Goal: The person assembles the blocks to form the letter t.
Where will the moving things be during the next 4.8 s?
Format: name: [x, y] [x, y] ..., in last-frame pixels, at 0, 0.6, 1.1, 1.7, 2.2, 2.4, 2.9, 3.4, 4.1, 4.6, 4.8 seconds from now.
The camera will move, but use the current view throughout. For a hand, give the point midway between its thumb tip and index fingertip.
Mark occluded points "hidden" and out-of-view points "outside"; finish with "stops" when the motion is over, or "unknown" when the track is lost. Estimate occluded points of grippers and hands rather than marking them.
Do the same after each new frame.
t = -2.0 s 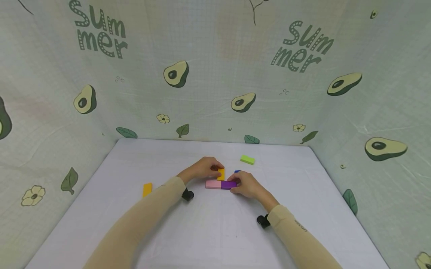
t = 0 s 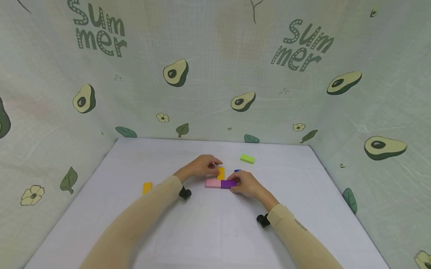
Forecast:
left hand: [222, 170] [213, 164] [202, 163] [181, 169] [163, 175] [156, 179] [149, 189] [147, 199] stops

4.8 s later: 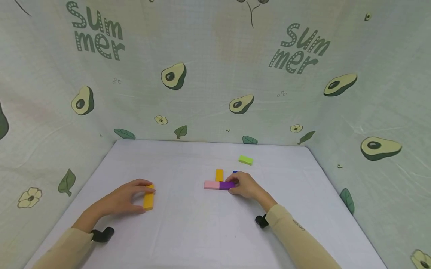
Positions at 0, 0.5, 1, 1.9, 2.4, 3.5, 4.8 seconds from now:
long yellow block: [149, 197] [156, 195] [167, 195] [187, 194] [198, 197] [214, 203] [219, 204]
left hand: [149, 205] [156, 201] [167, 201] [188, 201] [199, 204] [216, 210] [221, 213]

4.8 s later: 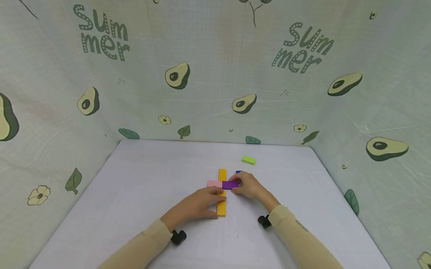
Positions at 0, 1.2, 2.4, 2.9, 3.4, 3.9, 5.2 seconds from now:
right hand: [231, 189] [231, 189] [231, 189] [231, 189] [231, 188] [231, 188] [245, 179]

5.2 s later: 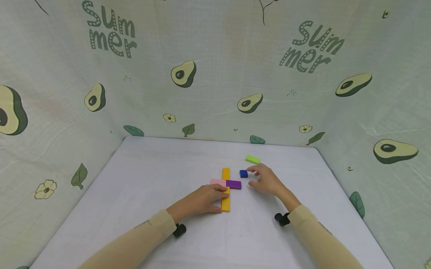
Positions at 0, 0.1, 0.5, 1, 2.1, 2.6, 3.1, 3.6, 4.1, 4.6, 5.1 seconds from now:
small blue square block: [244, 174] [244, 174] [244, 174] [244, 174] [244, 174] [245, 174] [250, 177] [253, 182] [252, 192] [248, 202] [246, 207]
right hand: [250, 179] [250, 178] [249, 174] [246, 174] [246, 176] [247, 176] [252, 179] [256, 184] [255, 196] [252, 206] [249, 211]

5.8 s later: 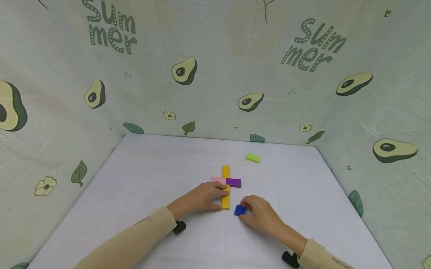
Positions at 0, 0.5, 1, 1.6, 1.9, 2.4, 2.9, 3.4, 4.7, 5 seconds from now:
small blue square block: [240, 211] [235, 212] [232, 214] stops
right hand: [241, 217] [236, 219] [233, 221] stops

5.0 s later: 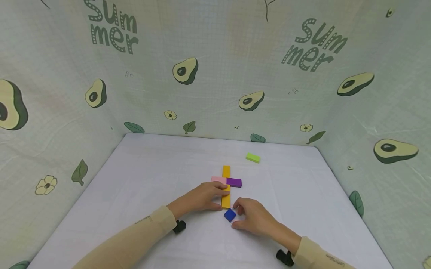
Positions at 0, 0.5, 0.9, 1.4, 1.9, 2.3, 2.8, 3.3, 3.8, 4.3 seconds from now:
right hand: [234, 221] [248, 204] [255, 183] [256, 167] [256, 160] [256, 159] [256, 158] [256, 159] stops

